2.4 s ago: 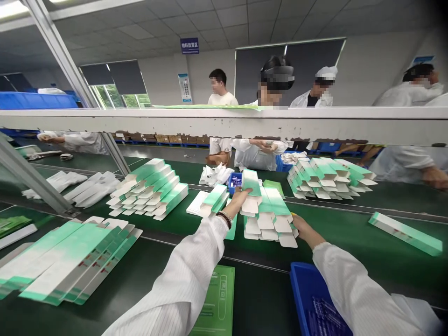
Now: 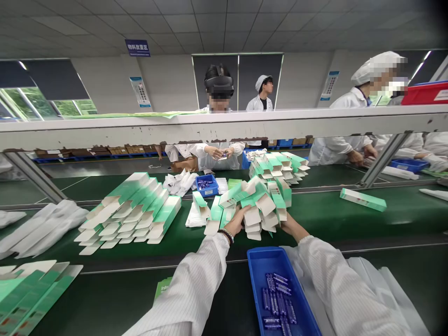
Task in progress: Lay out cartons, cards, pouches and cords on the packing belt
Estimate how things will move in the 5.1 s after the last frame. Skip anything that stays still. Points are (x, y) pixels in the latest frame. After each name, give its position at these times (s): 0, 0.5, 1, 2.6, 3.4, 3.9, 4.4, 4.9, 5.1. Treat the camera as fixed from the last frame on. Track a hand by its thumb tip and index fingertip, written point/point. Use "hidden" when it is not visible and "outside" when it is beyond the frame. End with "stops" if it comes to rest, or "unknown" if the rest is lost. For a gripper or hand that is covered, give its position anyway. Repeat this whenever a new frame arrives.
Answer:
bunch of open green-white cartons: (260, 205) (265, 206) (276, 203) (202, 238) (202, 238) (202, 238) (202, 238) hidden hidden
left hand: (246, 204)/(246, 204) (259, 206)/(257, 203) (271, 215)/(252, 202) unknown
right hand: (272, 208)/(269, 208) (277, 207)/(276, 203) (289, 210)/(284, 200) (50, 292)/(36, 297) (87, 333)/outside (90, 326)/outside outside outside outside

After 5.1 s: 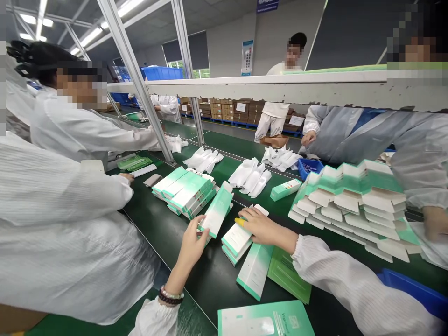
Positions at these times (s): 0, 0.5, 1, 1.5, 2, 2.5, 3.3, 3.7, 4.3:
small stack of green-white cartons: (217, 211) (212, 214) (203, 206) (206, 207) (201, 208) (199, 205) (175, 184) stops
small stack of green-white cartons: (241, 235) (230, 226) (220, 228) (211, 224) (193, 203) (193, 203) (200, 200) (200, 204) (188, 192)
green-white carton: (255, 268) (255, 268) (255, 268) (255, 268) (231, 251) (224, 244) (225, 238) (218, 233) (197, 209)
left hand: (206, 226)/(206, 218) (196, 217)/(199, 213) (191, 209)/(188, 204) (192, 218)/(194, 206) (180, 211)/(181, 202) (174, 210)/(181, 201) (199, 221)/(202, 203) (195, 218)/(193, 205) (177, 194)/(182, 187)
right hand: (253, 235)/(238, 222) (241, 226)/(225, 213) (223, 210)/(209, 206) (219, 211)/(213, 210) (231, 222)/(218, 216) (223, 215)/(217, 218) (218, 209)/(210, 208) (215, 207)/(207, 210) (200, 191)/(193, 190)

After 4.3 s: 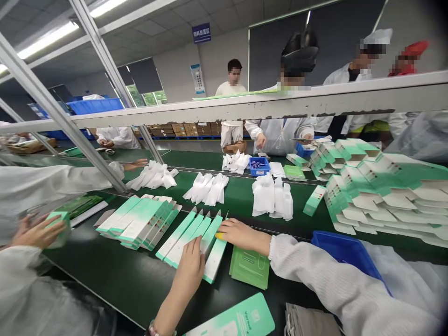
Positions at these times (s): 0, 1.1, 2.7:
small stack of green-white cartons: (206, 241) (191, 232) (191, 232)
green-white carton: (216, 254) (200, 235) (200, 235)
green-white carton: (234, 320) (192, 256) (189, 237)
left hand: (200, 253)/(202, 239) (175, 281)/(173, 259) outside
right hand: (228, 235)/(218, 237) (208, 257)/(214, 259) (190, 239)/(197, 239)

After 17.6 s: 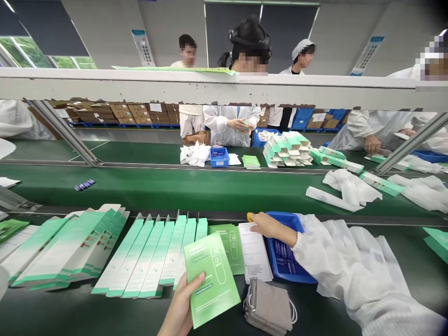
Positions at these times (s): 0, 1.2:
green leaflet with white card: (211, 278) outside
left hand: (205, 270)/(202, 260) (201, 327)/(207, 303)
right hand: (251, 228)/(250, 223) (271, 320)/(265, 284)

